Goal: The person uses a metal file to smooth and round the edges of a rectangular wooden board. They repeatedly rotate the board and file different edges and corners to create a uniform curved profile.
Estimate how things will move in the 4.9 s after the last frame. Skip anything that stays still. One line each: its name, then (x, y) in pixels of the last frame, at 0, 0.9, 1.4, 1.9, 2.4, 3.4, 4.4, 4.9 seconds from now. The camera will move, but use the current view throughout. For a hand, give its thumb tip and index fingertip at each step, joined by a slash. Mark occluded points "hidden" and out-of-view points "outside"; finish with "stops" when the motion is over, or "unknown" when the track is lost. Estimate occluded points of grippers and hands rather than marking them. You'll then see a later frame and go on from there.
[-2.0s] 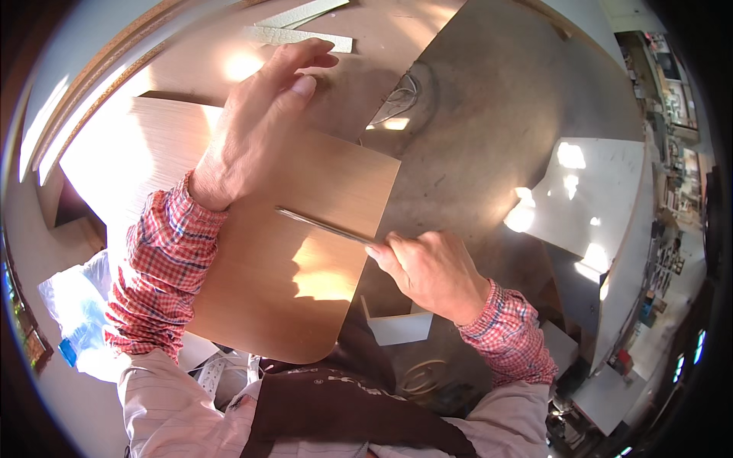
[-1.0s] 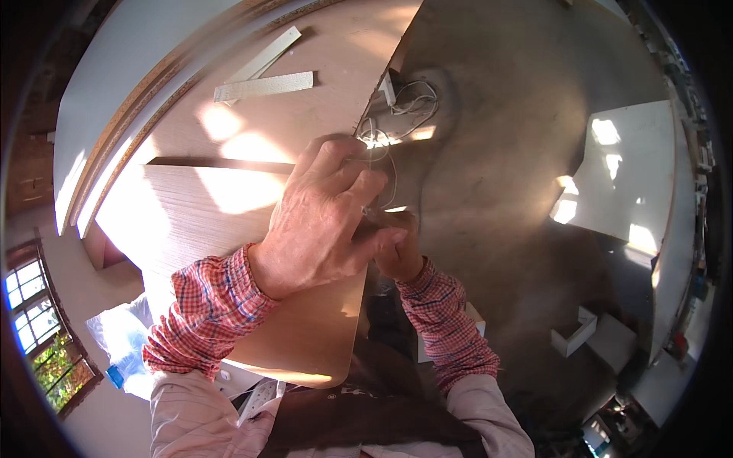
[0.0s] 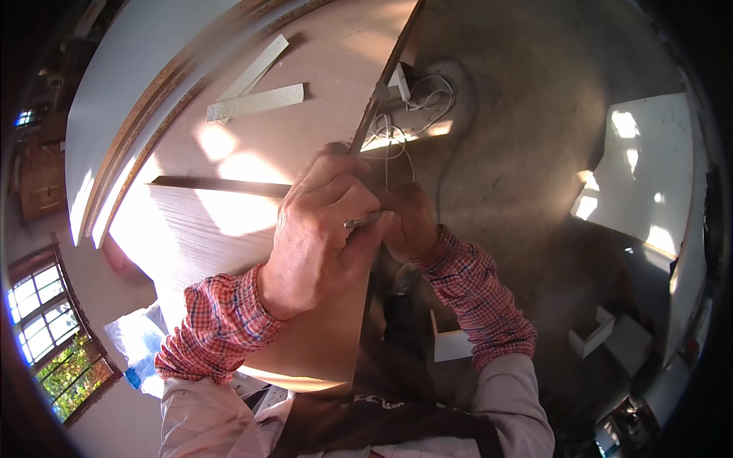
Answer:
thin metal file with wooden handle: (366, 219) (447, 160) (407, 184) (406, 173) (411, 179) (362, 205) (417, 117) (404, 146)
left hand: (378, 218)/(376, 209) (311, 181)/(327, 163) (280, 225)/(277, 171) (282, 222)/(278, 168) (277, 223)/(277, 170) (369, 205)/(366, 201) (293, 157)/(312, 105) (158, 237)/(143, 211)
right hand: (362, 212)/(356, 195) (432, 183)/(390, 208) (404, 209)/(409, 237) (405, 206)/(400, 236) (406, 203)/(394, 228) (385, 225)/(384, 229) (416, 150)/(416, 164) (380, 186)/(388, 206)

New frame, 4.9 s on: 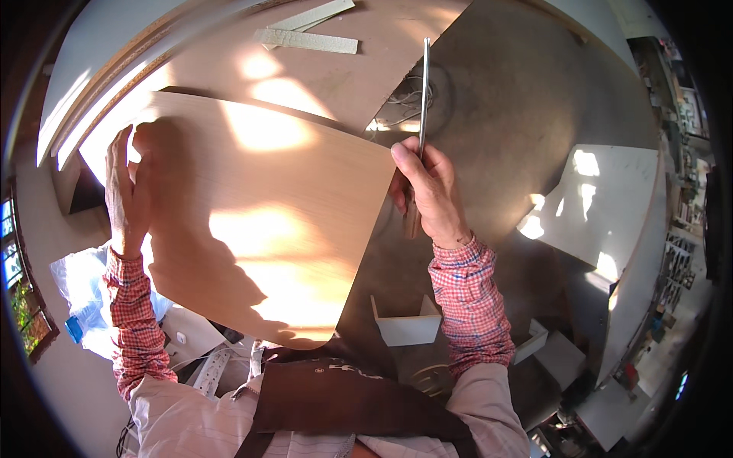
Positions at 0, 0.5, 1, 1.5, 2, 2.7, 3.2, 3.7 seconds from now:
thin metal file with wooden handle: (424, 120) (417, 147) (393, 152) (390, 147) (376, 184) (375, 165) (372, 199) (392, 155)
left hand: (138, 158)/(131, 124) (132, 192)/(126, 168) (299, 116)/(304, 66) (317, 122)/(316, 76) (311, 122)/(320, 77) (307, 115)/(318, 73) (311, 118)/(320, 77) (370, 157)/(358, 106)
right hand: (396, 147)/(393, 168) (386, 177)/(386, 195) (406, 184)/(408, 201) (407, 175)/(415, 202) (404, 197)/(420, 212) (397, 197)/(416, 213) (402, 216)/(419, 228) (409, 174)/(417, 191)

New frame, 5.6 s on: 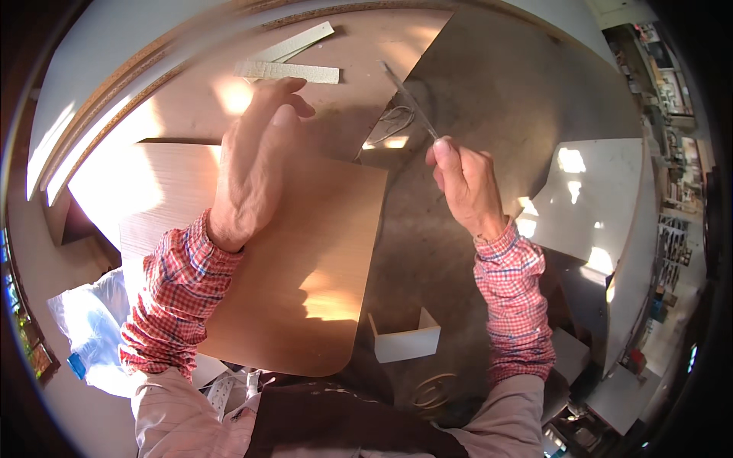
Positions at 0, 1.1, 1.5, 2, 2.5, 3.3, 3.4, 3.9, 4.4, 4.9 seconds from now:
light wooden board with a rounded corner: (250, 252) (253, 252) (285, 236) (284, 237) (287, 235) (289, 246) stops
thin metal file with wooden handle: (420, 114) (386, 223) (393, 134) (393, 223) (399, 205) (405, 292) (400, 232) (401, 276) (379, 213) (389, 218)
left hand: (284, 104)/(306, 84) (249, 156)/(253, 132) (297, 147)/(297, 97) (295, 144)/(291, 94) (305, 138)/(285, 85) (313, 130)/(270, 85) (311, 131)/(268, 85) (312, 136)/(268, 86) (309, 137)/(267, 89) (317, 138)/(274, 87)
right hand: (432, 143)/(433, 166) (359, 255)/(356, 271) (408, 159)/(402, 185) (406, 243)/(406, 254) (410, 230)/(405, 248) (416, 284)/(420, 292) (413, 250)/(418, 262) (415, 268)/(432, 267) (409, 236)/(438, 231) (413, 218)/(443, 218)

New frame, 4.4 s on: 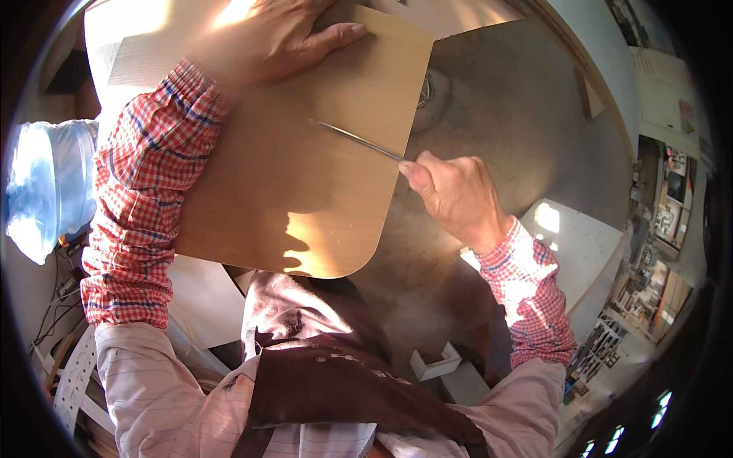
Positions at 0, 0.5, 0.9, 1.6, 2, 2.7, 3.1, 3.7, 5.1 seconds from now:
light wooden board with a rounded corner: (269, 135) (273, 134) (270, 133) (277, 137) (295, 141) (276, 154) (284, 142) (291, 148) (279, 148)
thin metal file with wooden handle: (376, 148) (383, 157) (398, 99) (392, 159) (390, 196) (399, 195) (432, 145) (400, 103) (399, 165)
left hand: (355, 35)/outside (362, 39)/outside (359, 39)/outside (364, 43)/outside (385, 57)/(374, 4) (322, 52)/(311, 9) (306, 71)/(310, 19) (363, 35)/outside (348, 28)/outside
right hand: (397, 182)/(424, 193) (410, 166)/(434, 183) (413, 144)/(428, 171) (410, 181)/(414, 198) (419, 202)/(435, 218) (391, 226)/(378, 239) (420, 177)/(417, 204) (428, 117)/(437, 140) (424, 165)/(441, 178)

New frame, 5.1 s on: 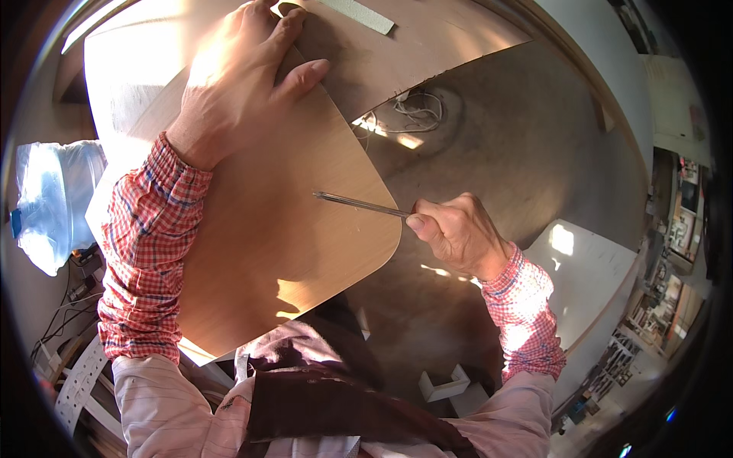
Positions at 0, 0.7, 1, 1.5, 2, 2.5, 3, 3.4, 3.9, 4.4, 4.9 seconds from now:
light wooden board with a rounded corner: (250, 197) (244, 196) (245, 195) (254, 185) (268, 183) (260, 181) (248, 178) (237, 176) (229, 178) (229, 178) (234, 188)
thin metal file with wooden handle: (380, 208) (381, 222) (354, 256) (402, 173) (367, 225) (398, 199) (366, 135) (382, 189) (367, 139) (371, 145) (382, 210)
left hand: (313, 60)/(295, 2) (310, 52)/(285, 4) (306, 43)/outside (318, 39)/outside (365, 150)/(354, 95) (333, 40)/outside (328, 29)/outside (322, 30)/outside (313, 20)/outside (317, 23)/outside (306, 25)/outside
right hand: (405, 209)/(429, 220) (403, 235)/(418, 246) (374, 263)/(381, 262) (415, 204)/(409, 227) (390, 236)/(395, 247) (424, 212)/(436, 223) (399, 154)/(418, 169) (399, 188)/(422, 199) (404, 165)/(437, 171) (400, 154)/(440, 162) (404, 205)/(433, 214)

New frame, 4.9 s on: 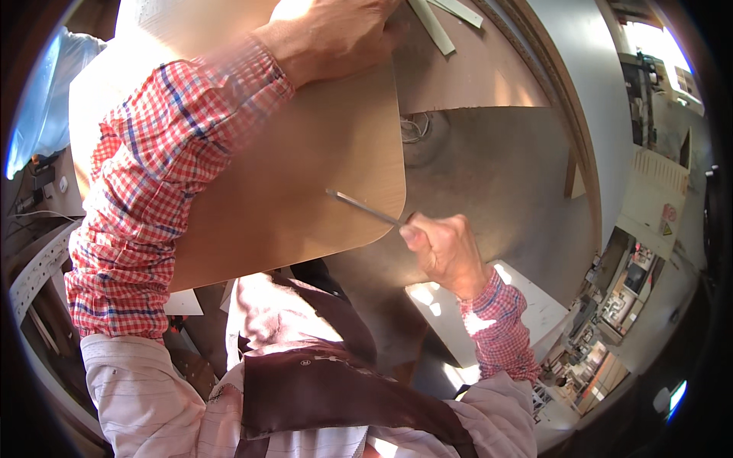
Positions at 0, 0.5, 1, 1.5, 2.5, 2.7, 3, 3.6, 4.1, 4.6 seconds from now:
light wooden board with a rounded corner: (246, 147) (245, 149) (251, 141) (248, 149) (235, 153) (259, 158) (264, 154) (266, 150) (268, 146) (268, 142)
thin metal file with wooden handle: (378, 214) (365, 228) (394, 162) (389, 199) (400, 139) (415, 103) (409, 121) (420, 102) (404, 123) (404, 132)
left hand: (388, 25)/outside (387, 27)/outside (384, 21)/outside (390, 12)/outside (351, 15)/outside (372, 31)/outside (374, 37)/outside (371, 39)/outside (373, 38)/outside (369, 26)/outside
right hand: (403, 217)/(419, 231) (397, 224)/(410, 240) (405, 195)/(400, 225) (376, 228)/(367, 248) (400, 167)/(360, 189) (417, 138)/(379, 164) (405, 150)/(376, 181) (413, 138)/(384, 170) (423, 144)/(418, 183) (432, 147)/(435, 183)

